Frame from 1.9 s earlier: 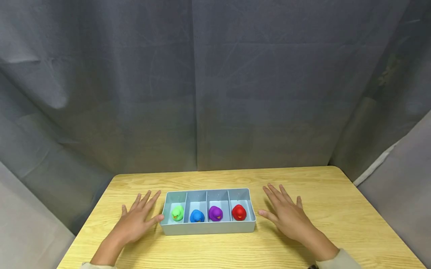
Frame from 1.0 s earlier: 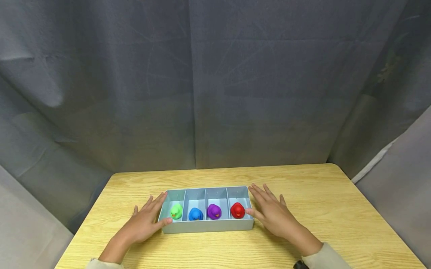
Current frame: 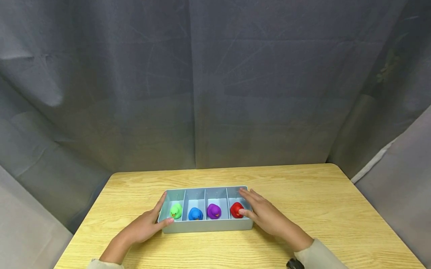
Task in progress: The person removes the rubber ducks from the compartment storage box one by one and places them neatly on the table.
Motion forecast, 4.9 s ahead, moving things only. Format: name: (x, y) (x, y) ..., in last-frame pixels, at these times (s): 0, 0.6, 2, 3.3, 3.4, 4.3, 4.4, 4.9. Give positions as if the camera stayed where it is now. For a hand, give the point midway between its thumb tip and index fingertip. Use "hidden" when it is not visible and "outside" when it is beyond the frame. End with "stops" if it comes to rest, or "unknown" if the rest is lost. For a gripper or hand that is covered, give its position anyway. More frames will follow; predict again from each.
red rubber duck: (236, 211) (236, 211) (236, 211) (238, 206) (238, 205) (242, 198) (243, 198) (248, 195)
right hand: (244, 198) (242, 202) (242, 207) (243, 201) (244, 200) (247, 194) (248, 194) (252, 193)

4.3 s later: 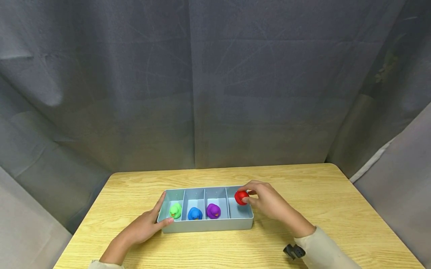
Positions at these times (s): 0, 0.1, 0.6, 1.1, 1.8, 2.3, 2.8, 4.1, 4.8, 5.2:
red rubber duck: (242, 197) (242, 197) (248, 195) (254, 194) (261, 197) (262, 201) (263, 204) stops
right hand: (246, 194) (247, 194) (252, 193) (257, 191) (265, 192) (266, 196) (267, 200) (268, 202) (267, 196) (264, 193)

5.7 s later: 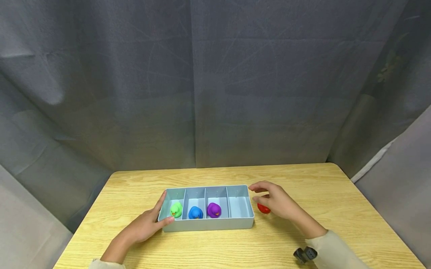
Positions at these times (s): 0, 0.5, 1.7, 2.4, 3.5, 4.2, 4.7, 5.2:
purple rubber duck: (214, 211) (214, 211) (214, 211) (214, 211) (215, 212) (215, 210) (217, 206) (219, 202)
right hand: (256, 191) (245, 193) (223, 202) (220, 205) (221, 210) (221, 206) (222, 202) (224, 199)

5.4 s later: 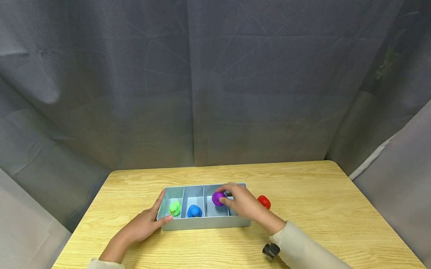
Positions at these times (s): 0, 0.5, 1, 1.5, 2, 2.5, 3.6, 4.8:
purple rubber duck: (219, 199) (222, 195) (228, 195) (234, 192) (241, 192) (250, 191) (270, 193) (279, 199)
right hand: (224, 196) (227, 193) (233, 193) (239, 188) (246, 188) (255, 188) (275, 190) (284, 196)

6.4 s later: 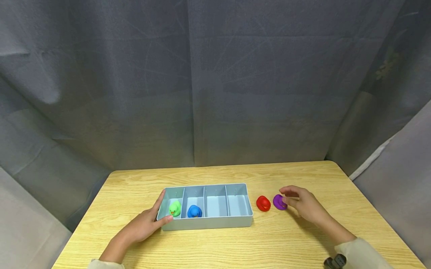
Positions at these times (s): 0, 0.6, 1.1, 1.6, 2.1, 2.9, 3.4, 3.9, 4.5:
right hand: (285, 193) (282, 189) (273, 187) (264, 187) (252, 188) (238, 190) (226, 195) (216, 199) (204, 203)

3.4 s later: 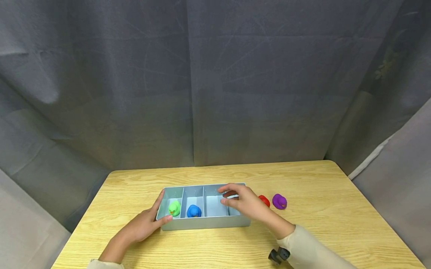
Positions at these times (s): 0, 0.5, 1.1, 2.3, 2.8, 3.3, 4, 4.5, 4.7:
right hand: (225, 195) (215, 199) (204, 203) (198, 207) (198, 208) (198, 209) (197, 207) (198, 203) (199, 201)

